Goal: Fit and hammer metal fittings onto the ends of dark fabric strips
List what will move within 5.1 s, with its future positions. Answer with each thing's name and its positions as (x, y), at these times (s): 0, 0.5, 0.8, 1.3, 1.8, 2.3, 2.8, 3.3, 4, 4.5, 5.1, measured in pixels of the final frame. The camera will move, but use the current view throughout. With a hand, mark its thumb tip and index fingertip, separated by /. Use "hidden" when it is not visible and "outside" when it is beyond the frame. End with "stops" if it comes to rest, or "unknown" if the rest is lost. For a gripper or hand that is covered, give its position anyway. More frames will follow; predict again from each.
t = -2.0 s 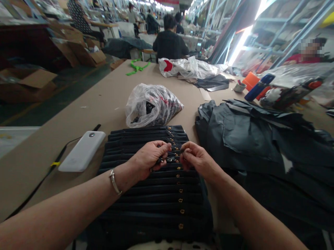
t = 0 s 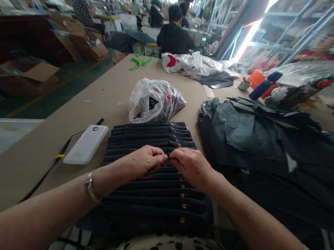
dark pull tab with metal fitting: (168, 158) (178, 167) (178, 167) (176, 168) hidden hidden hidden hidden hidden hidden hidden
dark pull tab with metal fitting: hidden hidden hidden hidden hidden hidden (182, 166) (181, 175) (180, 176) hidden hidden
dark pull tab with metal fitting: hidden hidden hidden hidden hidden hidden (163, 205) (163, 205) (163, 205) (161, 201) (182, 181)
left hand: (170, 158)/(164, 164) (177, 166)/(173, 171) (177, 166)/(173, 172) (174, 167)/(168, 172) (177, 147)/(180, 159) (177, 146)/(178, 160) (182, 163)/(177, 169) (181, 176)/(177, 183) (179, 176)/(172, 182) (162, 173)/(156, 179) (182, 184)/(175, 192)
right hand: (172, 160)/(171, 163) (185, 170)/(180, 170) (186, 169)/(181, 171) (186, 170)/(184, 171) (166, 168)/(166, 161) (165, 176)/(165, 168) (185, 167)/(185, 168) (189, 178)/(184, 179) (188, 179)/(185, 180) (169, 209)/(161, 210) (187, 185)/(182, 188)

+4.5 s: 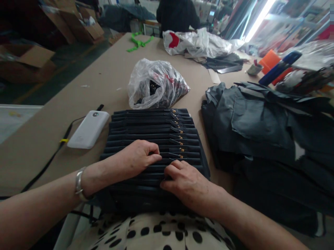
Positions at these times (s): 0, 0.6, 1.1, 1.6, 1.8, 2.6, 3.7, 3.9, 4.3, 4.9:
dark pull tab with metal fitting: (162, 183) (183, 166) (184, 169) (180, 169) (180, 169) hidden hidden hidden hidden hidden
left hand: (163, 157)/(157, 163) (183, 168)/(176, 175) (182, 169)/(175, 175) (177, 167)/(170, 172) (179, 163)/(174, 166) (177, 145)/(173, 158) (187, 181)/(184, 185) (182, 175)/(179, 182) (179, 180)/(176, 187) (178, 178)/(173, 184)
right hand: (170, 190)/(163, 191) (188, 170)/(183, 172) (192, 171)/(189, 174) (190, 170)/(188, 170) (186, 166)/(184, 168) (170, 162)/(181, 163) (187, 172)/(181, 170) (189, 174)/(185, 173) (191, 181)/(186, 183) (191, 180)/(189, 181)

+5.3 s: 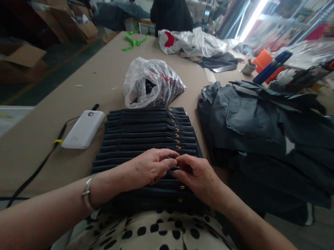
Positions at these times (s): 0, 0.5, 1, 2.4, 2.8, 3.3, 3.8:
left hand: (177, 161)/(181, 160) (183, 159)/(183, 170) (186, 183)/(182, 188) (181, 156)/(179, 164) (184, 157)/(180, 168) (186, 166)/(179, 177) (180, 200)/(171, 208)
right hand: (175, 172)/(174, 168) (183, 164)/(186, 166) (190, 183)/(184, 183) (169, 188)/(168, 176) (172, 180)/(165, 182) (176, 183)/(175, 188) (189, 203)/(183, 202)

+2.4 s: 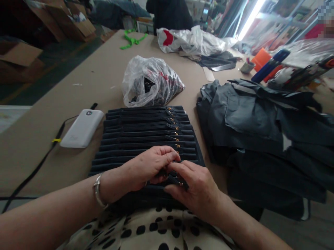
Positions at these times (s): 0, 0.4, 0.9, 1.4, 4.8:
left hand: (181, 154)/(179, 162) (184, 154)/(180, 165) (185, 164)/(178, 174) (180, 196)/(171, 204) (124, 142)/(126, 129)
right hand: (169, 185)/(168, 173) (171, 177)/(164, 179) (175, 180)/(174, 185) (189, 199)/(183, 198) (195, 135)/(191, 131)

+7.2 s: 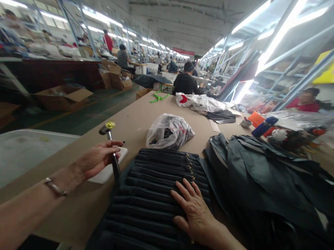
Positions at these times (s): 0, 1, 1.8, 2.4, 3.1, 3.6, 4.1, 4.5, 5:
yellow and black mallet: (112, 151) (214, 174) (200, 172) (208, 169) (216, 182) (208, 191) (213, 189) (217, 187) (214, 199)
left hand: (122, 149)/(124, 144) (196, 167)/(188, 154) (187, 173)/(185, 161) (186, 172)/(184, 161) (187, 172)/(184, 160) (186, 172)/(184, 160) (186, 172)/(184, 160) (187, 163)/(185, 153) (195, 193)/(194, 176)
right hand: (178, 222)/(171, 193) (222, 204)/(215, 192) (212, 188)/(206, 180) (215, 186)/(211, 176) (220, 201)/(215, 190) (223, 211)/(217, 200) unknown

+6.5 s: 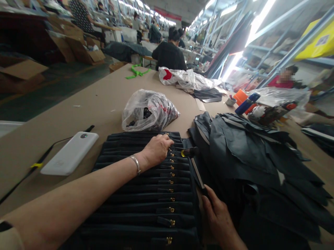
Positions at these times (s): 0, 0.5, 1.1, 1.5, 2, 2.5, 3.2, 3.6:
stack of dark zippered fabric strips: (143, 181) (143, 181) (143, 181) (143, 181) (143, 181) (143, 181) (142, 170) (141, 169)
yellow and black mallet: (198, 176) (193, 181) (207, 186) (206, 197) (196, 203) (203, 206) (207, 189) (216, 197)
left hand: (169, 149)/(173, 149) (167, 182)/(168, 164) (165, 181)/(167, 164) (165, 181)/(168, 164) (165, 181)/(168, 164) (169, 235)/(169, 195) (166, 195)/(168, 175) (166, 195)/(168, 174)
right hand: (204, 196)/(202, 186) (204, 204)/(199, 191) (210, 211)/(205, 193) (212, 224)/(207, 203) (210, 232)/(203, 212) (213, 240)/(208, 219) (211, 219)/(206, 198) (216, 227)/(211, 204)

